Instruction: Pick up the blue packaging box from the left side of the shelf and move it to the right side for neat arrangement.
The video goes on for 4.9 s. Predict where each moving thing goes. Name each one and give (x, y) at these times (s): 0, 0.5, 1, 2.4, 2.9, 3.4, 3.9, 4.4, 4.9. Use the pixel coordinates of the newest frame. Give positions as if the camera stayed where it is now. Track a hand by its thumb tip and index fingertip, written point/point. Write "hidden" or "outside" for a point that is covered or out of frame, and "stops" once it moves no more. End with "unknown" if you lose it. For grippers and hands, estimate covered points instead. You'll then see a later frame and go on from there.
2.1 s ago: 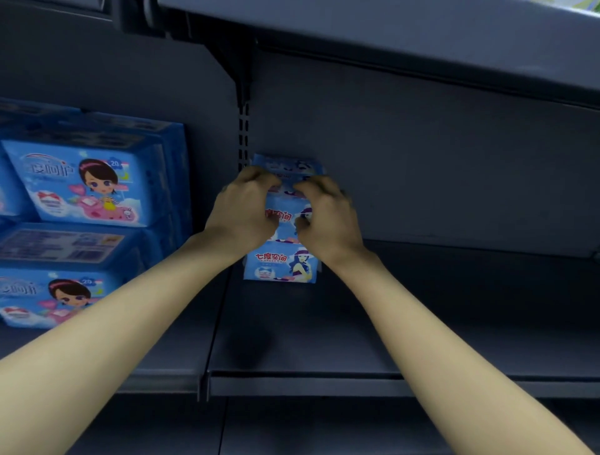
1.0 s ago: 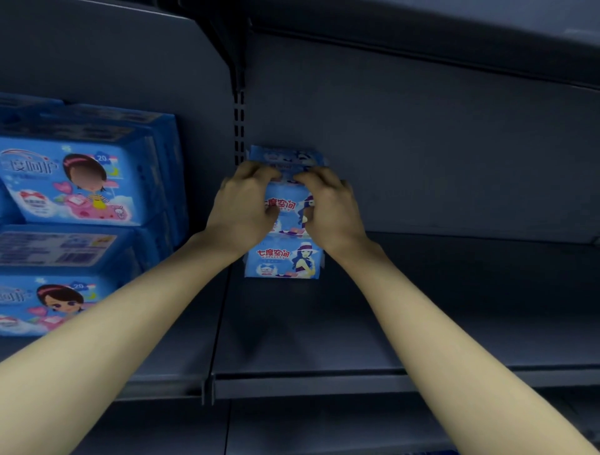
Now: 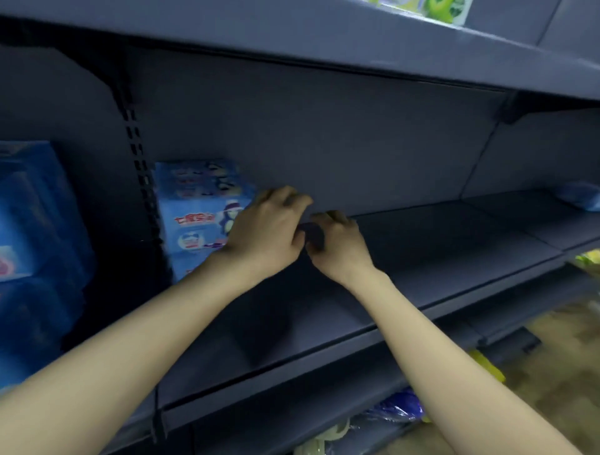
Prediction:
left hand: (302, 224)/(307, 191) (418, 261)/(419, 239) (540, 263)/(538, 245) outside outside (599, 206)/(591, 197) (590, 204)/(583, 195) (580, 199)/(572, 188) (588, 196)/(570, 167)
right hand: (307, 239)/(307, 212) (462, 272)/(457, 248) (584, 274)/(579, 252) outside outside outside (586, 198)/(596, 191) outside outside/(598, 191)

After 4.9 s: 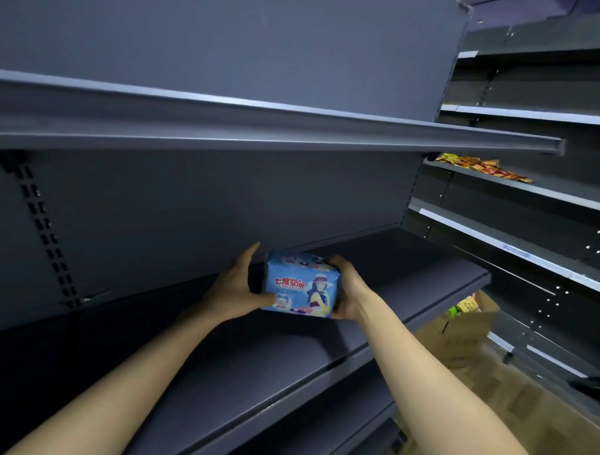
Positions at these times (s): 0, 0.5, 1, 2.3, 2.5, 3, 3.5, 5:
blue sanitary pad pack: (301, 285) (211, 309) (131, 332) outside hidden hidden hidden hidden
left hand: (276, 297)/(257, 238) (184, 322)/(178, 270) (84, 342)/(78, 280) unknown
right hand: (323, 261)/(309, 279) (233, 262)/(217, 293) (113, 349)/(140, 287) unknown

